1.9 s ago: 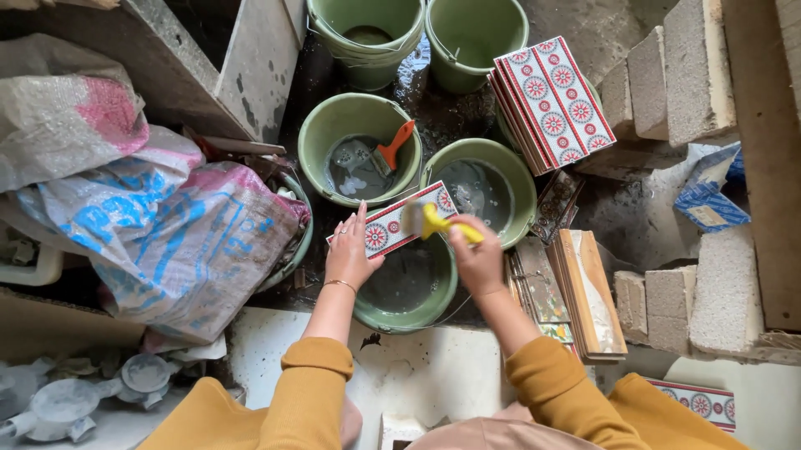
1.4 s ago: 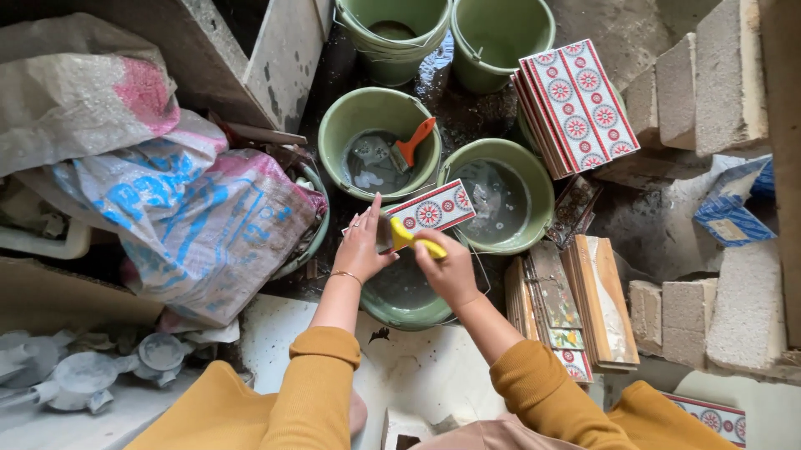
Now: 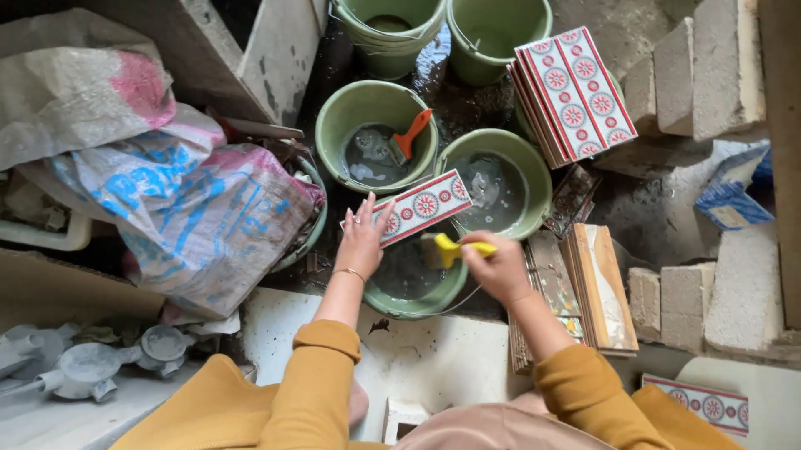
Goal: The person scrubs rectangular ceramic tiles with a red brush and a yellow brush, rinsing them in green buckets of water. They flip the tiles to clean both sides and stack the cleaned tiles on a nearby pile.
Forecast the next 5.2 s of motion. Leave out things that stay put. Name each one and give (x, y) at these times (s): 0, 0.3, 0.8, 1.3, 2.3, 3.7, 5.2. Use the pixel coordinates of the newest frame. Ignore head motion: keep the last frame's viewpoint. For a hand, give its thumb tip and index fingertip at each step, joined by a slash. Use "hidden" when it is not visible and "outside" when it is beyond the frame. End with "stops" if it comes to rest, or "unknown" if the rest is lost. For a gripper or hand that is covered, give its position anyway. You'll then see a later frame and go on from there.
red and white patterned ceramic tile: (411, 211) (412, 187) (403, 204) (402, 203) (400, 203) (405, 201) (404, 194)
yellow-handled brush: (451, 250) (424, 274) (446, 212) (472, 192) (463, 173) (396, 234) (398, 203)
left hand: (377, 249)/(391, 200) (374, 211)/(383, 200) (369, 221)/(368, 209) (371, 214)/(371, 198) (371, 214)/(371, 199) (359, 206)/(364, 195) (342, 203)/(342, 194)
right hand: (465, 249)/(460, 243) (427, 284)/(427, 274) (463, 229)/(461, 216) (487, 206)/(484, 196) (491, 174)/(487, 171) (408, 248)/(405, 234) (424, 206)/(420, 199)

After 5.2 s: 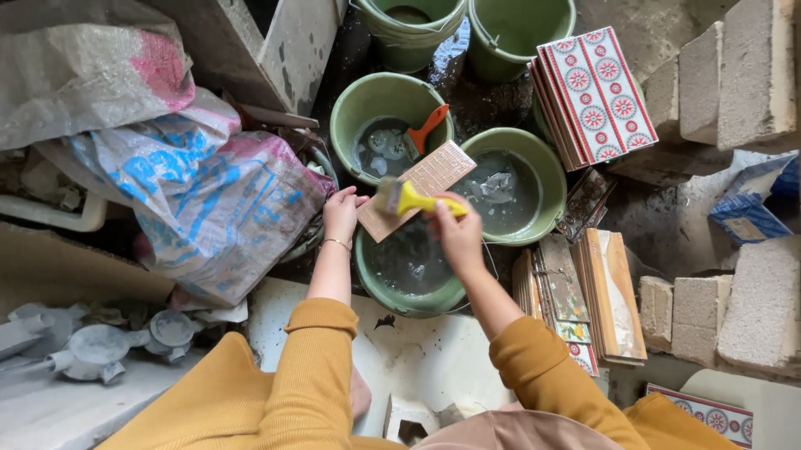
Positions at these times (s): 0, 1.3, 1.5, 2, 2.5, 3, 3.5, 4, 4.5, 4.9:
red and white patterned ceramic tile: (416, 190) (421, 171) (418, 174) (421, 176) (418, 175) (419, 179) (435, 207) stops
yellow-handled brush: (413, 200) (439, 202) (461, 181) (421, 188) (398, 231) (436, 249) (432, 268) (435, 216) (436, 217) (463, 214)
left hand: (353, 197)/(353, 187) (408, 234)/(388, 185) (405, 236)/(386, 178) (407, 237)/(381, 180) (394, 239)/(374, 181) (406, 233)/(382, 176) (385, 247)/(398, 180) (386, 245)/(395, 183) (386, 245)/(395, 184) (386, 245)/(396, 195)
right hand: (439, 204)/(435, 197) (440, 231)/(439, 215) (463, 207)/(460, 193) (426, 209)/(424, 193) (395, 268)/(391, 253) (450, 263)/(445, 253) (436, 278)/(435, 268) (455, 209)/(454, 200) (454, 211)/(454, 203) (494, 209)/(495, 203)

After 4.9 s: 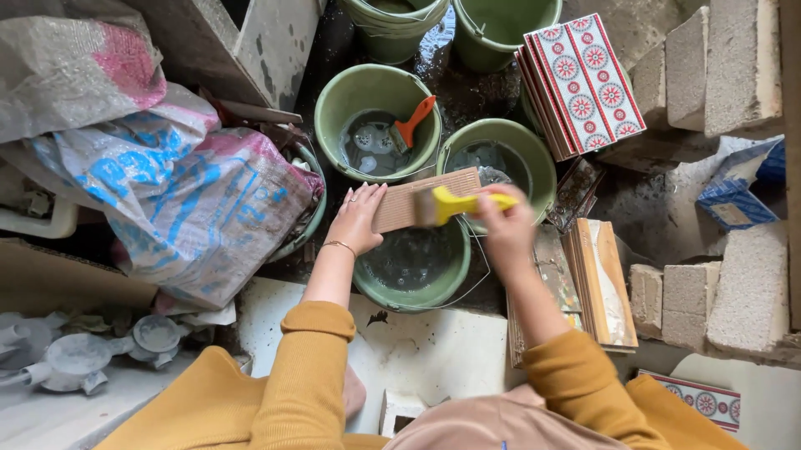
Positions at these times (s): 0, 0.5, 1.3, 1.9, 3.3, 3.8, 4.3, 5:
red and white patterned ceramic tile: (421, 201) (423, 201) (427, 194) (414, 184) (414, 195) (405, 200) stops
yellow-handled brush: (453, 204) (410, 213) (507, 200) (526, 178) (455, 249) (430, 215) (399, 239) (485, 197)
left hand: (376, 238)/(385, 186) (376, 239)/(373, 174) (386, 233)/(386, 188) (375, 210)/(380, 197) (395, 228)/(377, 183) (365, 211)/(368, 192) stops
right hand: (484, 198)/(485, 192) (434, 210)/(433, 201) (520, 209)/(519, 200) (543, 193)/(543, 184) (462, 241)/(457, 233) (460, 215)/(455, 206) (419, 242)/(417, 231) (517, 201)/(517, 194)

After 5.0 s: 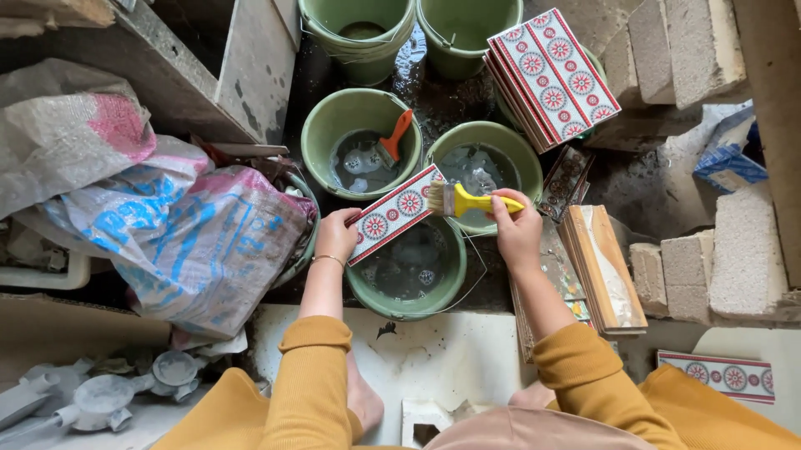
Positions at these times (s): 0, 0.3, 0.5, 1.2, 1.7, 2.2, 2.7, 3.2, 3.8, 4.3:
red and white patterned ceramic tile: (394, 214) (400, 208) (397, 211) (400, 209) (401, 208) (393, 210) (403, 222) (369, 203) (378, 223) (380, 222)
yellow-handled brush: (466, 200) (422, 225) (468, 195) (429, 205) (408, 219) (438, 213) (478, 227) (443, 258) (464, 206) (452, 198)
left hand: (355, 226)/(360, 210) (384, 246)/(365, 203) (383, 248)/(364, 203) (384, 248)/(365, 203) (384, 248)/(365, 201) (385, 244)/(381, 194) (414, 222)/(404, 210) (357, 207)/(355, 208) (368, 232)/(369, 231) (381, 233)/(378, 239)
right hand: (497, 199)/(496, 193) (445, 221)/(444, 213) (502, 186)/(504, 183) (454, 205)/(458, 200) (429, 214)/(430, 207) (463, 209)/(464, 202) (516, 205)/(516, 205) (434, 265)/(432, 257) (489, 197)/(487, 192) (476, 194)/(476, 190)

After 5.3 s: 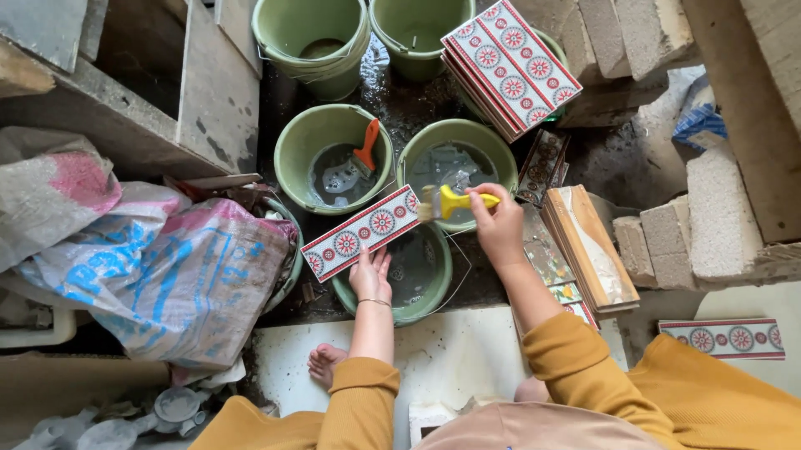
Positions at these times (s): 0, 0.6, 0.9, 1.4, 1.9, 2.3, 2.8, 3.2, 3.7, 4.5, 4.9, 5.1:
red and white patterned ceramic tile: (363, 233) (358, 233) (360, 232) (361, 234) (361, 235) (363, 233) (364, 234) (364, 234) (396, 191) (427, 184) (431, 177) (423, 171)
yellow-handled brush: (452, 201) (410, 213) (334, 248) (365, 243) (380, 233) (451, 197) (411, 255) stops
grey scouring pad: (458, 180) (458, 180) (458, 180) (458, 180) (458, 180) (458, 180) (458, 180) (459, 190) (459, 202) (454, 188) (448, 192) (423, 178)
left hand: (363, 243)/(365, 251) (380, 261)/(359, 257) (345, 281)/(307, 268) (357, 277)/(314, 262) (371, 274)/(336, 250) (378, 268)/(342, 242) (375, 257)/(346, 219) (389, 245)/(356, 213) (389, 210)/(383, 207) (423, 186)/(414, 181) (413, 163)/(415, 170) (413, 169)/(422, 175)
right hand: (472, 196)/(474, 191) (431, 203)/(431, 197) (342, 244)/(340, 234) (377, 235)/(372, 230) (394, 226)/(391, 220) (469, 186)/(467, 181) (426, 245)/(427, 241) (442, 202)/(448, 168) (457, 205)/(461, 203) (466, 207)/(462, 194) (455, 193)/(447, 183) (424, 180)/(424, 159)

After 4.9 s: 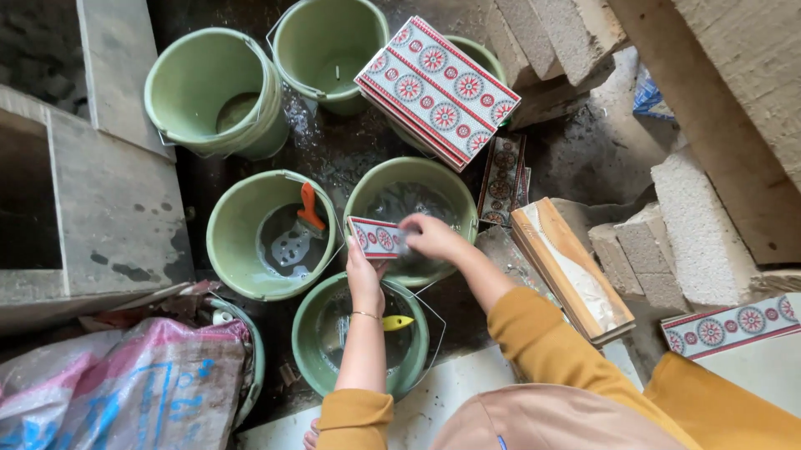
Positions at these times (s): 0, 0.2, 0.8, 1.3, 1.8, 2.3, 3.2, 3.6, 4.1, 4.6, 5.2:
red and white patterned ceramic tile: (379, 239) (371, 231) (384, 237) (401, 234) (418, 236) (380, 246) (339, 233) (383, 237) (402, 237) (377, 246) (373, 245)
grey scouring pad: (407, 240) (372, 241) (376, 234) (378, 225) (399, 216) (425, 206) (427, 237) (368, 256) (364, 241) (410, 212) (419, 205)
left hand: (354, 233)/(363, 232) (357, 236)/(372, 233) (357, 249)/(360, 239) (343, 269)/(353, 249) (352, 264)/(371, 248) (314, 265)/(334, 249) (305, 269)/(281, 250) (345, 268)/(333, 252) (351, 265)/(348, 248) (325, 275)/(326, 254) (322, 273)/(322, 254)
right hand: (413, 243)/(402, 232) (371, 248)/(365, 224) (378, 249)/(374, 227) (360, 265)/(351, 246) (379, 242)/(374, 226) (415, 218)/(418, 194) (428, 251)/(429, 236) (365, 274)/(354, 245) (377, 255)/(349, 242) (416, 221)/(397, 209) (425, 217)/(408, 199)

